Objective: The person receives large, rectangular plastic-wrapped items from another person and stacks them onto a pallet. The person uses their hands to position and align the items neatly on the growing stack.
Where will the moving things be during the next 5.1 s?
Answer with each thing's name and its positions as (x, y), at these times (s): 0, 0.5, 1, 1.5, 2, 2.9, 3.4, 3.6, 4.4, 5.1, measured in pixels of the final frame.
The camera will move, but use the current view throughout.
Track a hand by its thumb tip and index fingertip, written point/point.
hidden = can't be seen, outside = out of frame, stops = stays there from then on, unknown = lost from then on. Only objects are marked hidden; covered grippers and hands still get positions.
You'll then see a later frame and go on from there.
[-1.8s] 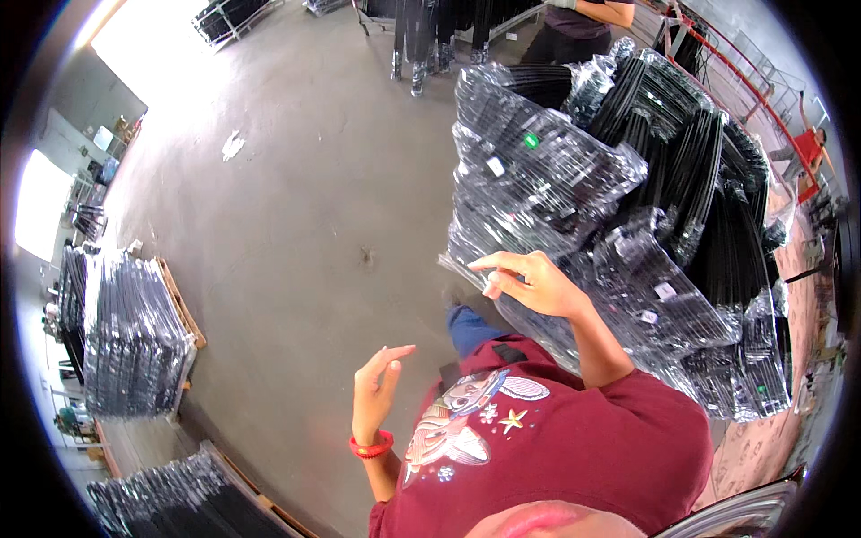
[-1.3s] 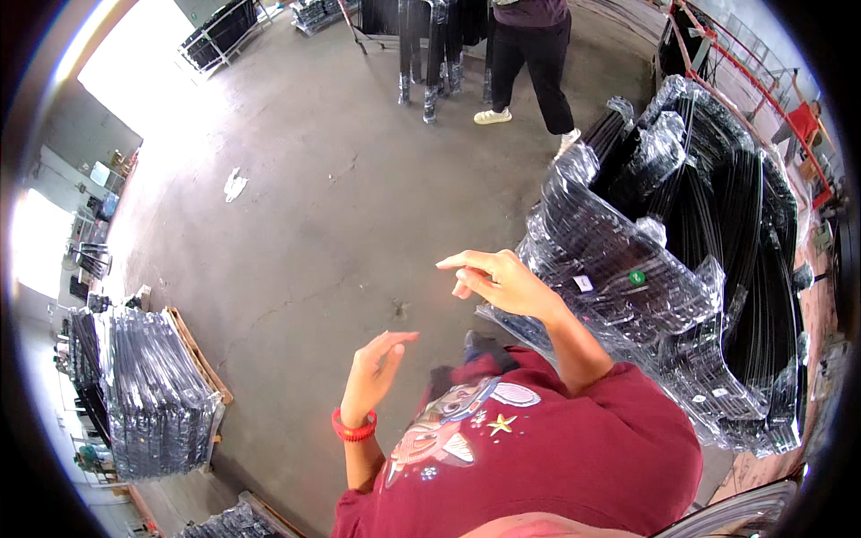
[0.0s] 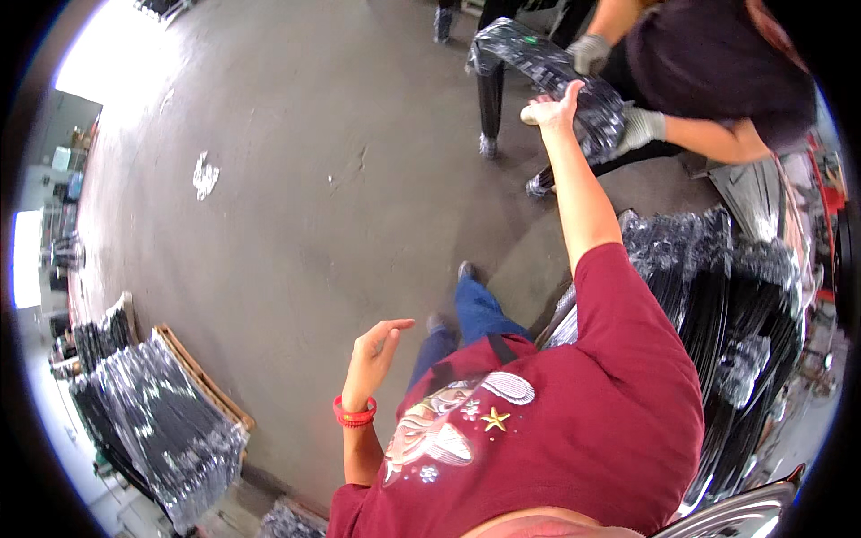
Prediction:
plastic-wrapped bundle of black U-shaped tubes: (545, 74) (485, 154) (423, 251) (388, 271) (441, 322) (695, 502) (694, 511) (693, 517) (708, 513) (705, 512)
left hand: (397, 327)/(411, 322) (423, 194)/(447, 190) (385, 243)/(400, 234) (374, 286)/(374, 278) (387, 321)/(395, 303) (673, 481)/(690, 483) (672, 517)/(686, 502) (672, 530)/(685, 521) (683, 512)/(687, 500) (700, 501)/(707, 495)
right hand: (572, 82)/(545, 99) (497, 187)/(484, 175) (426, 286)/(419, 277) (460, 318)/(455, 309) (524, 397)/(503, 372) (709, 516)/(711, 503) (705, 524)/(706, 521) (703, 525)/(705, 521) (709, 524)/(730, 517) (709, 510)/(718, 504)

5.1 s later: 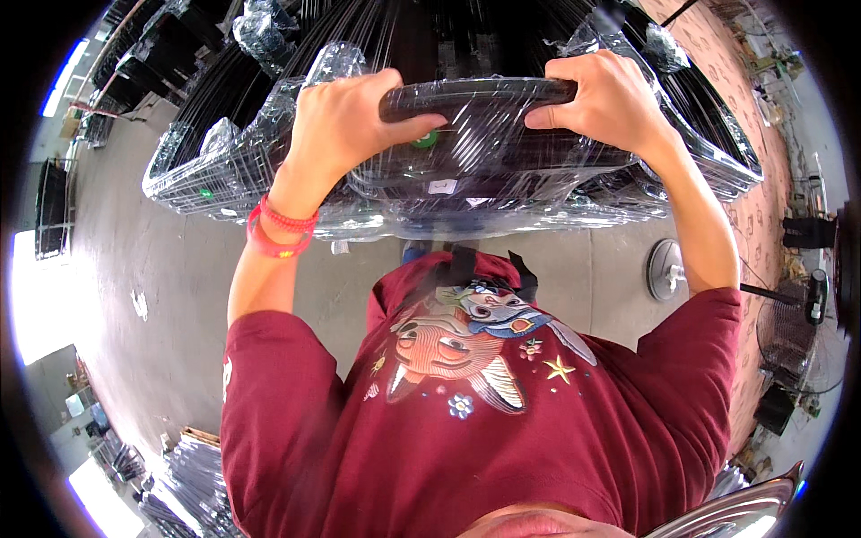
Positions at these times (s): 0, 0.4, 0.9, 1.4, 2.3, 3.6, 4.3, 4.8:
plastic-wrapped bundle of black U-shaped tubes: (471, 121) (466, 139) (468, 155) (466, 127) (353, 10) stops
left hand: (417, 125)/(385, 98) (422, 131)/(378, 102) (437, 94)/(420, 102) (423, 72)/(415, 52) (247, 294)/(251, 277) (124, 261)/(124, 254) (101, 226)/(101, 225) (99, 204)/(99, 201)
right hand: (535, 119)/(566, 91) (517, 128)/(540, 92) (548, 82)/(551, 92) (543, 58)/(549, 67) (233, 208)/(209, 176) (99, 206)/(99, 206) (97, 189)/(100, 188) (107, 138)/(113, 137)

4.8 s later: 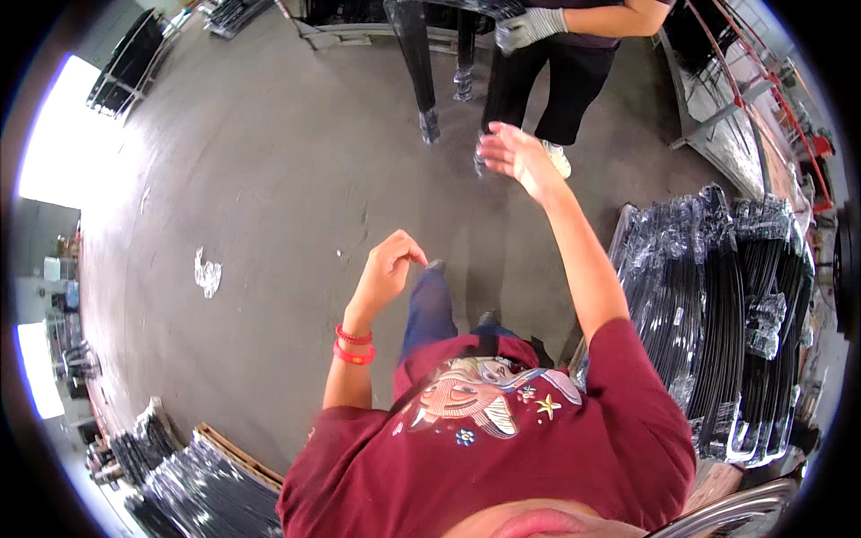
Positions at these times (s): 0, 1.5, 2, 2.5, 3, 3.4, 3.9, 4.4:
plastic-wrapped bundle of black U-shaped tubes: (460, 30) (487, 230) (508, 316) (562, 361) (664, 361) (704, 401) (695, 377) (700, 342)
left hand: (402, 262)/(419, 263) (427, 251)/(429, 247) (450, 300)/(468, 270) (493, 387)/(534, 398) (628, 491)/(650, 469) (691, 507)/(708, 481) (713, 481)/(724, 461) (730, 467)/(736, 455)
right hand: (508, 132)/(493, 129) (495, 250)/(494, 247) (526, 332)/(519, 305) (584, 456)/(584, 433) (681, 511)/(691, 492) (720, 512)/(730, 493) (733, 488)/(733, 473) (749, 467)/(745, 459)

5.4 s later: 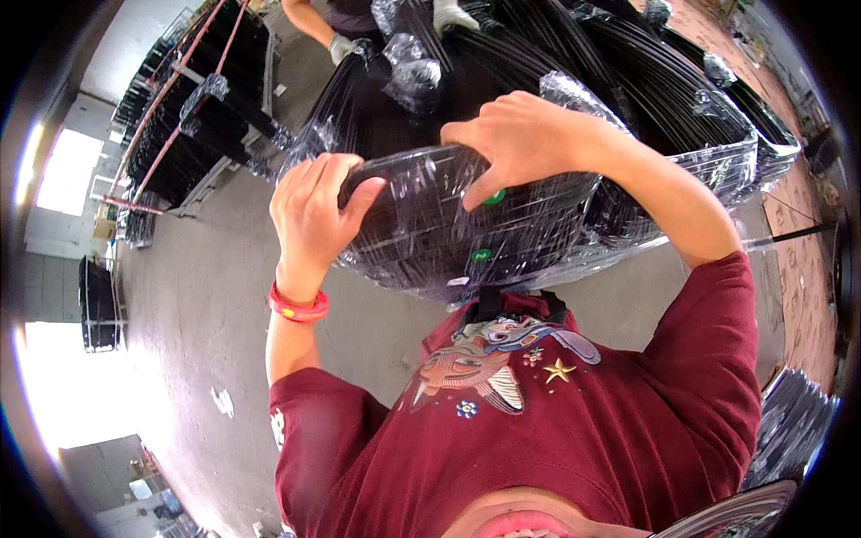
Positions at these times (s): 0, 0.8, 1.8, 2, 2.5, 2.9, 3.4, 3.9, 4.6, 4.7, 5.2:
plastic-wrapped bundle of black U-shaped tubes: (437, 202) (445, 214) (431, 200) (432, 204) (464, 181) (477, 164) (499, 137) (533, 25) stops
left hand: (387, 179)/(358, 167) (362, 155)/(352, 173) (347, 160)/(345, 169) (347, 160)/(348, 170) (306, 196)/(311, 164) (320, 227)/(321, 207) (380, 299)/(362, 270) (287, 422)/(287, 409) (156, 436)/(111, 425) (141, 416)/(102, 409) (113, 329)/(97, 329)
right hand: (474, 200)/(473, 146) (503, 184)/(536, 142) (635, 136)/(641, 145) (639, 141)/(645, 161) (648, 139)/(645, 142) (563, 170)/(618, 126) (587, 186)/(613, 148) (342, 332)/(327, 318) (283, 285)/(281, 273) (264, 272)/(262, 261) (204, 235)/(203, 231)

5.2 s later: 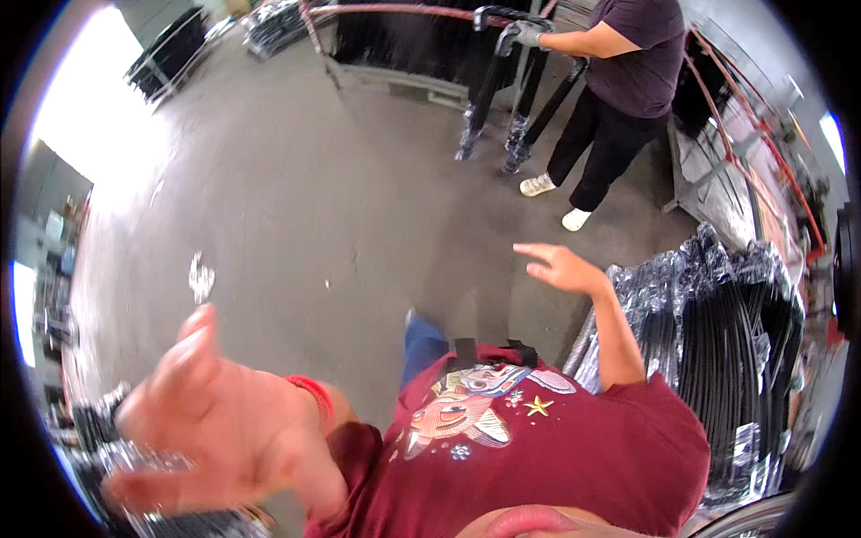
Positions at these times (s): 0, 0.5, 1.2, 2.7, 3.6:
plastic-wrapped bundle of black U-shaped tubes: (518, 74) (518, 74) (518, 74) (587, 230) (607, 189)
left hand: (308, 457)/(168, 401) (346, 281)/(350, 275) (361, 278)/(364, 279) (467, 223)/(470, 234) (445, 194)/(452, 209)
right hand: (527, 267)/(515, 245) (513, 118)/(519, 123) (584, 151)/(588, 161) (653, 213)/(647, 219) (522, 322)/(511, 312)

